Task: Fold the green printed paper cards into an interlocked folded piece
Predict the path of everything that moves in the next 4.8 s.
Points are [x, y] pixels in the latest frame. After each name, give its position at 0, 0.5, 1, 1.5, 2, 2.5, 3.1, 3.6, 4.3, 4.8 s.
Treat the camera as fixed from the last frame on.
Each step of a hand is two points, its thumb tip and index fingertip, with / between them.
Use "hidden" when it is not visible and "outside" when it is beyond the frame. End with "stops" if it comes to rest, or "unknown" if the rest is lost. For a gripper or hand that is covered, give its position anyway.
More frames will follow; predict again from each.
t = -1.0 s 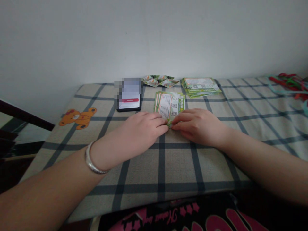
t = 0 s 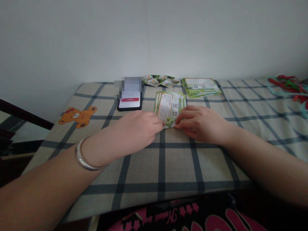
left hand: [155, 133]/[161, 130] [155, 133]/[161, 131] [153, 133]/[159, 133] [156, 133]/[159, 131] [161, 130]/[158, 131] [161, 128]/[159, 129] [164, 125]/[164, 122] [166, 124]/[166, 120] [165, 121]/[167, 114] [165, 120]/[170, 116]
right hand: [182, 129]/[176, 131] [184, 128]/[179, 131] [185, 129]/[178, 131] [185, 129]/[181, 131] [184, 128]/[181, 130] [174, 126]/[174, 125] [175, 125]/[173, 123] [175, 124]/[174, 124] [174, 125]/[175, 124] [173, 125]/[176, 123]

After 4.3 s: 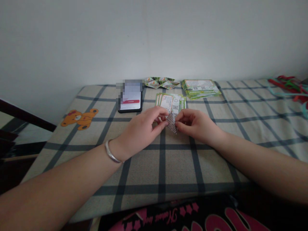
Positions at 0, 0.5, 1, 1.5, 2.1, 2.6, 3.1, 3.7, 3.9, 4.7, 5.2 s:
left hand: [166, 123]/[168, 116] [166, 122]/[170, 118] [167, 127]/[171, 119] [167, 124]/[172, 117] [166, 126]/[168, 119] [164, 128]/[169, 122] [163, 127]/[171, 125] [163, 128]/[171, 129] [163, 128]/[170, 130] [165, 129]/[169, 120] [167, 130]/[167, 121]
right hand: [174, 127]/[175, 126] [173, 127]/[176, 125] [173, 127]/[174, 126] [176, 126]/[177, 125] [178, 124]/[176, 124] [180, 122]/[174, 123] [181, 123]/[175, 125] [179, 127]/[175, 129] [179, 131]/[173, 132] [177, 135]/[177, 136] [173, 134]/[176, 132]

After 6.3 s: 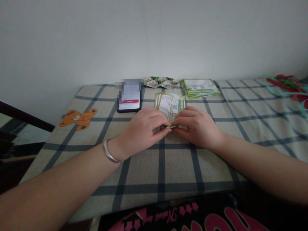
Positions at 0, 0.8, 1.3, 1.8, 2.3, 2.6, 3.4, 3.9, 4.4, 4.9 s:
left hand: [171, 129]/[169, 128] [168, 125]/[164, 129] [168, 126]/[166, 124] [167, 123]/[165, 124] [169, 125]/[162, 126] [170, 126]/[161, 130] [167, 128]/[159, 131] [167, 128]/[161, 130] [168, 126]/[164, 123] [166, 125]/[165, 127]
right hand: [172, 128]/[171, 127] [172, 129]/[171, 129] [171, 127]/[172, 126] [170, 126]/[175, 128] [169, 127]/[176, 130] [168, 130]/[177, 132] [171, 126]/[170, 124] [170, 127]/[170, 126] [173, 123]/[172, 125] [173, 127]/[171, 127]

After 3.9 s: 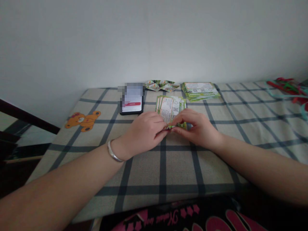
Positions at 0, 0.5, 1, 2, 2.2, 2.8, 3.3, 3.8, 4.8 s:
folded green printed paper card: [170, 127] [169, 126] [170, 127] [169, 128] [170, 128] [170, 123] [170, 121] [172, 118] [172, 130]
left hand: [168, 131]/[163, 132] [169, 128]/[166, 126] [168, 128]/[166, 130] [165, 130]/[167, 130] [166, 130]/[167, 131] [165, 126]/[165, 126] [163, 125]/[165, 119] [161, 119]/[163, 113] [168, 127]/[169, 126]
right hand: [172, 129]/[171, 128] [174, 126]/[174, 127] [174, 129]/[172, 130] [174, 131]/[170, 132] [174, 131]/[172, 132] [176, 127]/[177, 128] [176, 124]/[177, 120] [181, 114]/[184, 111] [174, 130]/[172, 129]

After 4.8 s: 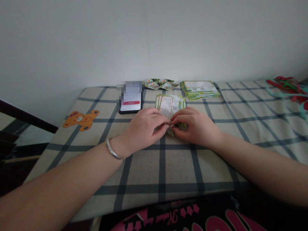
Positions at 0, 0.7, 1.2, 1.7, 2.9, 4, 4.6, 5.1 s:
left hand: [167, 126]/[168, 125] [165, 126]/[166, 128] [166, 127]/[166, 128] [163, 127]/[163, 130] [169, 135]/[164, 132] [167, 129]/[160, 129] [165, 128]/[159, 127] [165, 127]/[160, 126]
right hand: [173, 128]/[171, 127] [172, 129]/[171, 130] [169, 130]/[168, 130] [172, 131]/[175, 128] [178, 134]/[179, 132] [174, 129]/[178, 128] [175, 127]/[177, 127] [175, 128]/[171, 130]

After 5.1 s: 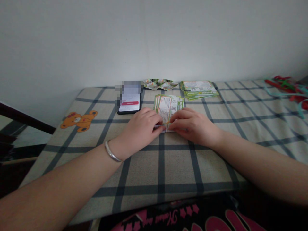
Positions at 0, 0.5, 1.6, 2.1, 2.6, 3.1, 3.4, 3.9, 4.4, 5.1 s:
folded green printed paper card: [166, 128] [165, 129] [166, 129] [167, 128] [167, 129] [168, 129] [169, 128] [168, 125] [168, 121] [177, 96]
right hand: [174, 129]/[170, 131] [177, 132]/[170, 135] [179, 134]/[176, 136] [183, 132]/[177, 135] [185, 129]/[183, 133] [183, 128]/[181, 130] [179, 130]/[176, 125] [179, 126]/[178, 127] [180, 122]/[178, 123] [188, 98]/[189, 101]

